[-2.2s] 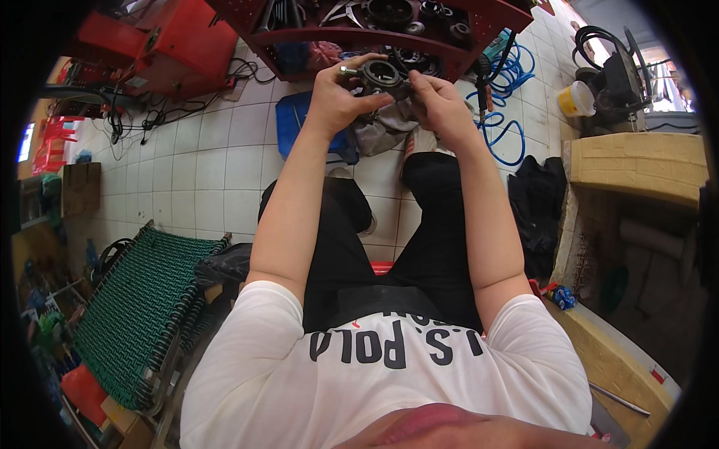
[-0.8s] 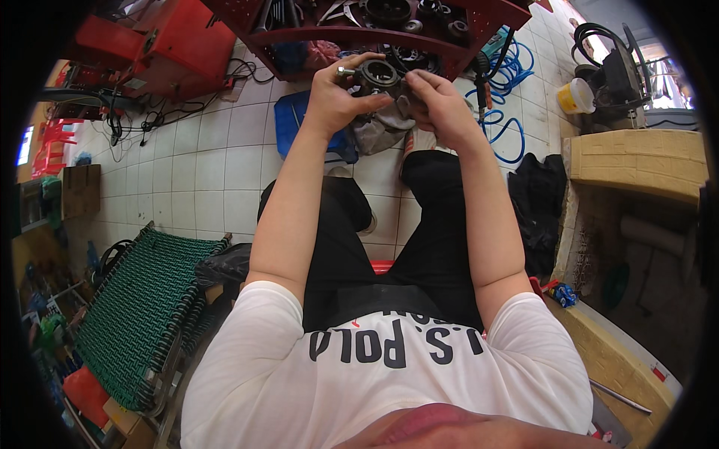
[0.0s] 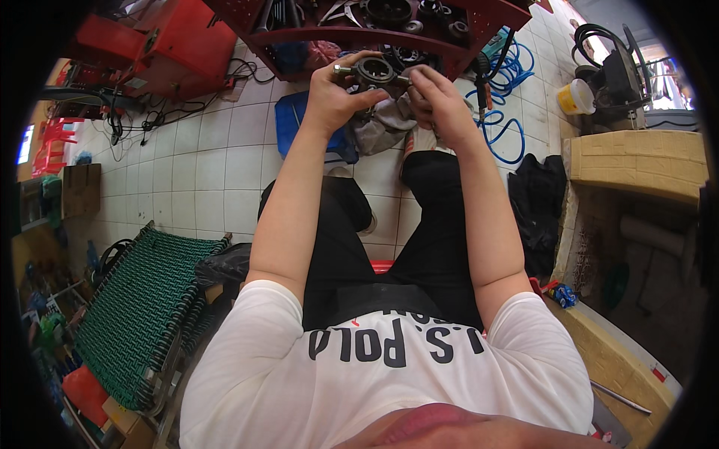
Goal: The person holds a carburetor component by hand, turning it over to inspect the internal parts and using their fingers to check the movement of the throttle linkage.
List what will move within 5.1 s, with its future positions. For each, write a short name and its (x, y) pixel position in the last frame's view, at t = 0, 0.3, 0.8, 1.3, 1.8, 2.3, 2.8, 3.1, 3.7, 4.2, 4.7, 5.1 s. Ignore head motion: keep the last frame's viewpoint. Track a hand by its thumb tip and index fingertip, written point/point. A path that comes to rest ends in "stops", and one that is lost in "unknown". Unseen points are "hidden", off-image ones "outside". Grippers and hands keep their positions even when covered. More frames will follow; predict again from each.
metal carburetor-like component with rings and side bolts: (374, 76) (375, 76) (376, 77) (375, 76) (381, 155) (373, 157) (370, 159) (374, 158) (368, 161) stops
right hand: (413, 71)/(405, 81) (411, 74)/(402, 83) (408, 76)/(402, 82) (411, 76)/(406, 76) (383, 113)/(391, 120) (388, 112)/(385, 119) (387, 118)/(386, 125) (401, 114)/(391, 123) (399, 118)/(393, 128) (402, 124)/(395, 127) (400, 132)/(390, 130) (401, 132)/(392, 132)

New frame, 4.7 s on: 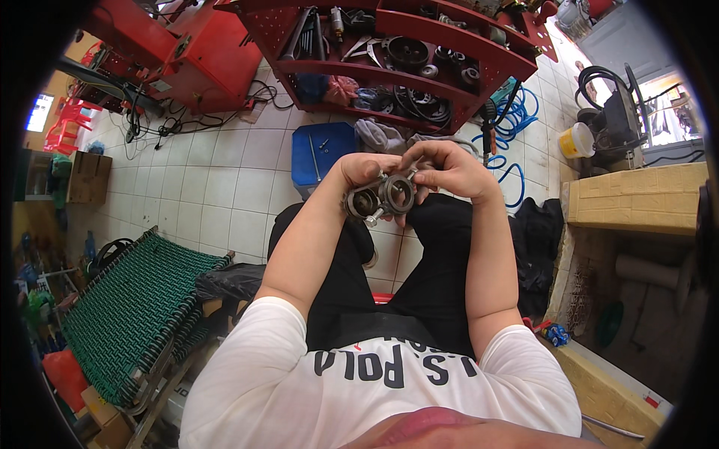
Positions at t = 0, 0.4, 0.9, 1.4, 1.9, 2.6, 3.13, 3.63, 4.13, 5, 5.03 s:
metal carburetor-like component with rings and side bolts: (382, 199) (383, 198) (378, 199) (374, 192) (378, 130) (377, 124) (384, 134) (384, 132) (394, 137) (398, 147) (397, 148)
left hand: (367, 170)/(427, 185) (374, 169)/(428, 184) (386, 174)/(422, 190) (385, 170)/(399, 182) (357, 87)/(403, 101) (359, 92)/(396, 105) (367, 107)/(398, 113) (380, 110)/(394, 111) (394, 116)/(403, 115) (403, 131)/(403, 121) (403, 132)/(404, 122)
right hand: (414, 174)/(404, 172) (415, 174)/(406, 174) (415, 187)/(406, 175) (414, 183)/(412, 173) (452, 126)/(446, 113) (440, 120)/(429, 111) (423, 134)/(414, 122) (424, 126)/(417, 120) (422, 118)/(418, 118) stops

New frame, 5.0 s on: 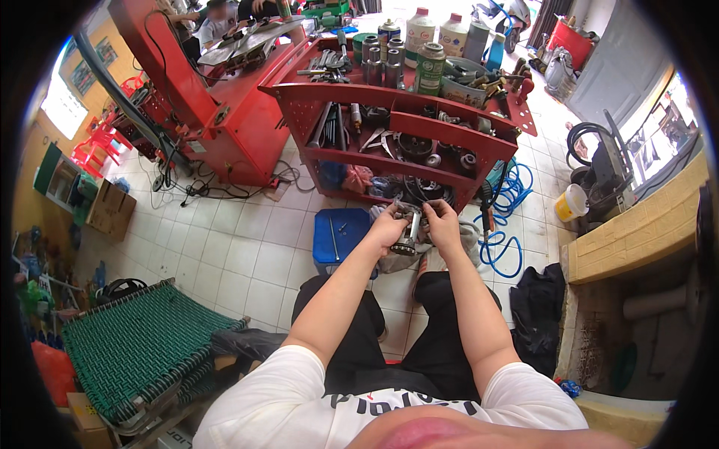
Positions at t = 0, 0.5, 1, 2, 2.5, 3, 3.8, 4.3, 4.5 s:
left hand: (412, 216)/(412, 208) (413, 220)/(417, 214) (412, 210)/(423, 210) (411, 210)/(422, 215) (416, 209)/(430, 211) (422, 216)/(434, 219) (422, 217)/(428, 222) (419, 211)/(424, 202) (421, 210)/(425, 202)
right hand: (425, 204)/(424, 206) (424, 206)/(422, 205) (432, 204)/(431, 199) (420, 216)/(422, 212) (424, 217)/(427, 203) (427, 223)/(423, 201) (423, 220)/(423, 204) (427, 214)/(427, 201) (426, 211)/(429, 201)

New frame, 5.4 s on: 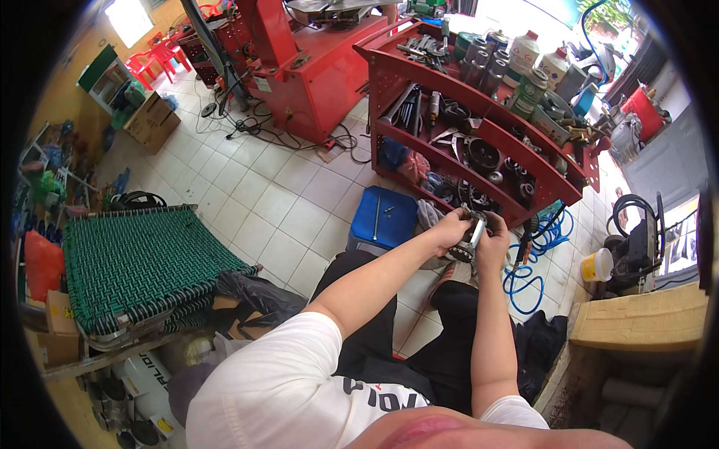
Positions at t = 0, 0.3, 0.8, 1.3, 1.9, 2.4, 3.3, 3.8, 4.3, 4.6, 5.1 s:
left hand: (475, 221)/(479, 216) (468, 218)/(472, 219) (469, 218)/(474, 220) (470, 221)/(475, 220) (467, 224)/(476, 224) (470, 225)/(472, 225) (470, 230)/(471, 232) (467, 230)/(466, 233) (467, 231)/(465, 231) stops

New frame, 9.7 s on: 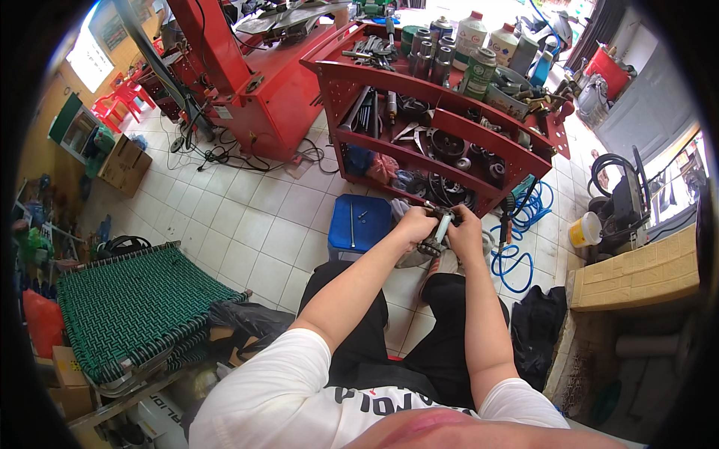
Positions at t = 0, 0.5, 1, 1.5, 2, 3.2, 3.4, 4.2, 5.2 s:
metal carburetor-like component with rings and side bolts: (437, 231) (437, 230) (441, 221) (447, 217) (448, 220) (443, 219) stops
left hand: (440, 220)/(445, 221) (435, 214)/(441, 214) (434, 201)/(438, 201) (437, 199)/(438, 195) (437, 202)/(437, 200) (436, 200)/(434, 193) (438, 200)/(434, 194) (440, 200)/(437, 194) (429, 197)/(432, 195)
right hand: (447, 220)/(450, 211) (447, 217)/(450, 207) (447, 206)/(446, 204) (449, 206)/(449, 202) (449, 207)/(449, 202) (447, 207)/(449, 204) (447, 207)/(449, 204) (449, 206)/(452, 204) (440, 208)/(441, 204)

